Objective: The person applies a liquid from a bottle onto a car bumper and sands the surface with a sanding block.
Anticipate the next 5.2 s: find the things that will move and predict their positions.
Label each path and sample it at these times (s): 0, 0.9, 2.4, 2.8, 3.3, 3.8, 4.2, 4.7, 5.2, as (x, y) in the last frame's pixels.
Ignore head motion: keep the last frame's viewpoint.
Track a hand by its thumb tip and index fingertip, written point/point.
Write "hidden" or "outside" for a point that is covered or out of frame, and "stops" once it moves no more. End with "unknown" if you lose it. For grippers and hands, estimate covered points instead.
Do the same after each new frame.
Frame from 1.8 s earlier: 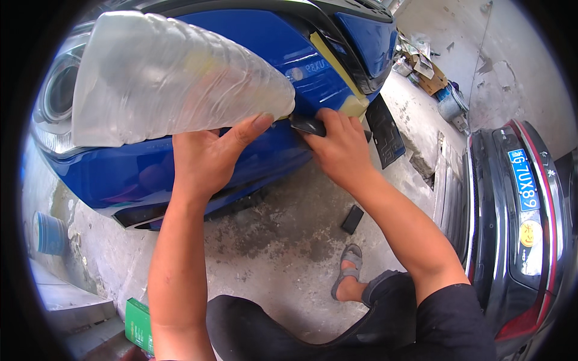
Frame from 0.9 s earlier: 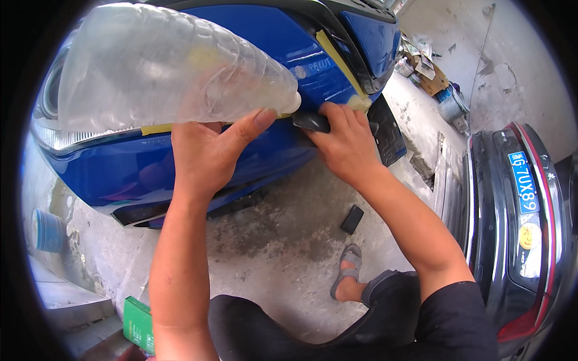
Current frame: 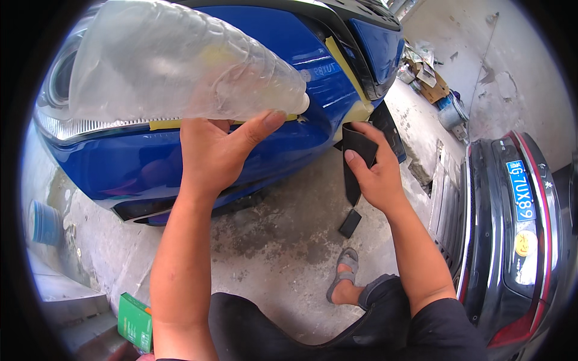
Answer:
clear plastic water bottle: (181, 65) (170, 67) (221, 43) (213, 48) (218, 46) (213, 43) (201, 42) (200, 44) (186, 52)
black folded sandpaper sheet: (357, 158) (330, 152) (330, 181) (330, 183) (331, 185) (333, 183) (329, 179) (323, 179) (357, 160)
left hand: (280, 116)/(251, 70) (258, 123)/(232, 66) (264, 117)/(238, 81) (262, 116)/(237, 82) (263, 115)/(237, 87) (262, 113)/(239, 83) (258, 110)/(244, 76) (258, 111)/(243, 79) (254, 110)/(240, 82)
right hand: (348, 155)/(355, 122) (315, 133)/(319, 118) (309, 122)/(322, 123) (307, 122)/(320, 124) (307, 122)/(318, 119) (308, 121)/(318, 120) (309, 122)/(316, 121) (306, 123)/(316, 120) (344, 116)/(356, 113)

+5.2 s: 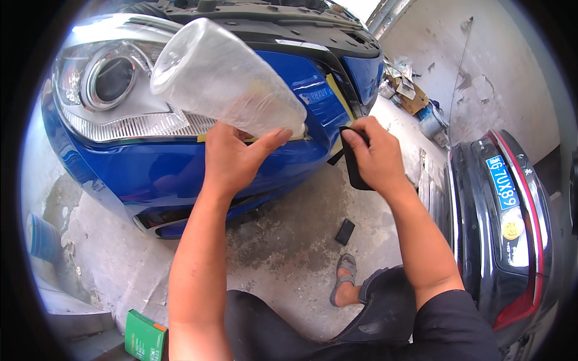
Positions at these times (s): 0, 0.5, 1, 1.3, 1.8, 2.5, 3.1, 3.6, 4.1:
clear plastic water bottle: (230, 81) (376, 118) (382, 167) (380, 169) (397, 173) (417, 169) (420, 178) (410, 197) (419, 193)
black folded sandpaper sheet: (354, 165) (390, 191) (389, 199) (388, 203) (386, 201) (394, 196) (401, 207) (401, 221) (413, 216)
left hand: (285, 130)/(270, 109) (337, 143)/(328, 93) (338, 163)/(309, 138) (340, 171)/(315, 145) (332, 175)/(318, 150) (347, 145)/(324, 118) (359, 148)/(320, 126) (320, 181)/(316, 148) (295, 189)/(301, 157)
right hand: (343, 134)/(352, 131) (337, 158)/(353, 106) (379, 136)/(362, 131) (372, 158)/(364, 142) (367, 179)/(378, 147) (385, 176)/(400, 141) (391, 193)/(406, 158) (393, 211)/(394, 171) (406, 201)/(398, 165)

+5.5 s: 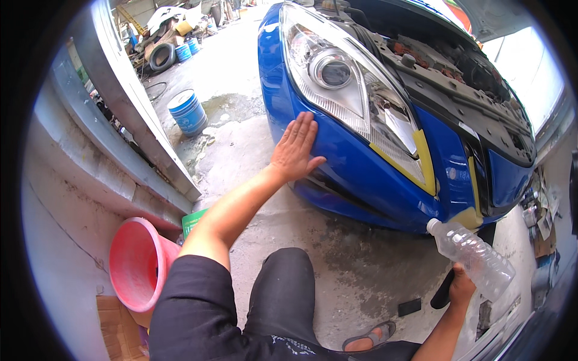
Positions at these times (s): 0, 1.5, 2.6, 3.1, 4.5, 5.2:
clear plastic water bottle: (472, 257) (489, 259) (483, 281) (496, 300) (461, 305) (458, 308)
black folded sandpaper sheet: (443, 291) (460, 291) hidden hidden hidden hidden
left hand: (327, 160)/(319, 123) (390, 227)/(401, 201) (441, 220)/(457, 218) (441, 231)/(458, 226) (449, 230)/(437, 240) (449, 232)/(441, 239)
right hand: (456, 266)/(468, 249) (473, 258)/(487, 247) (479, 275)/(497, 263) (489, 292)/(502, 286) (463, 297)/(463, 291) (463, 301)/(458, 291)

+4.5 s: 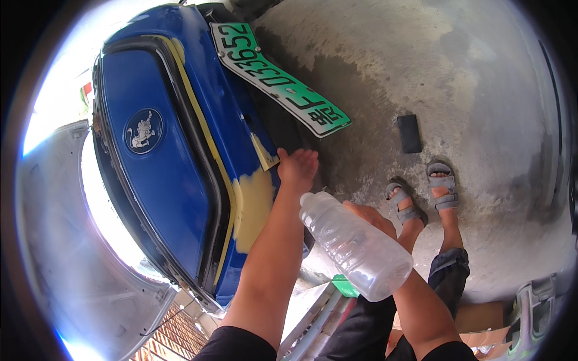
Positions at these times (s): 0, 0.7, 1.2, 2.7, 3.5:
clear plastic water bottle: (356, 245) (363, 241) (353, 246) (290, 281) (296, 279)
left hand: (281, 148)/(302, 149) (282, 153)/(299, 145) (300, 175)/(305, 169) (272, 163)/(259, 129) (272, 168)/(265, 143)
right hand: (344, 238)/(344, 207) (357, 223)/(348, 207) (348, 233)/(340, 212) (308, 256)/(283, 237) (301, 264)/(289, 236)

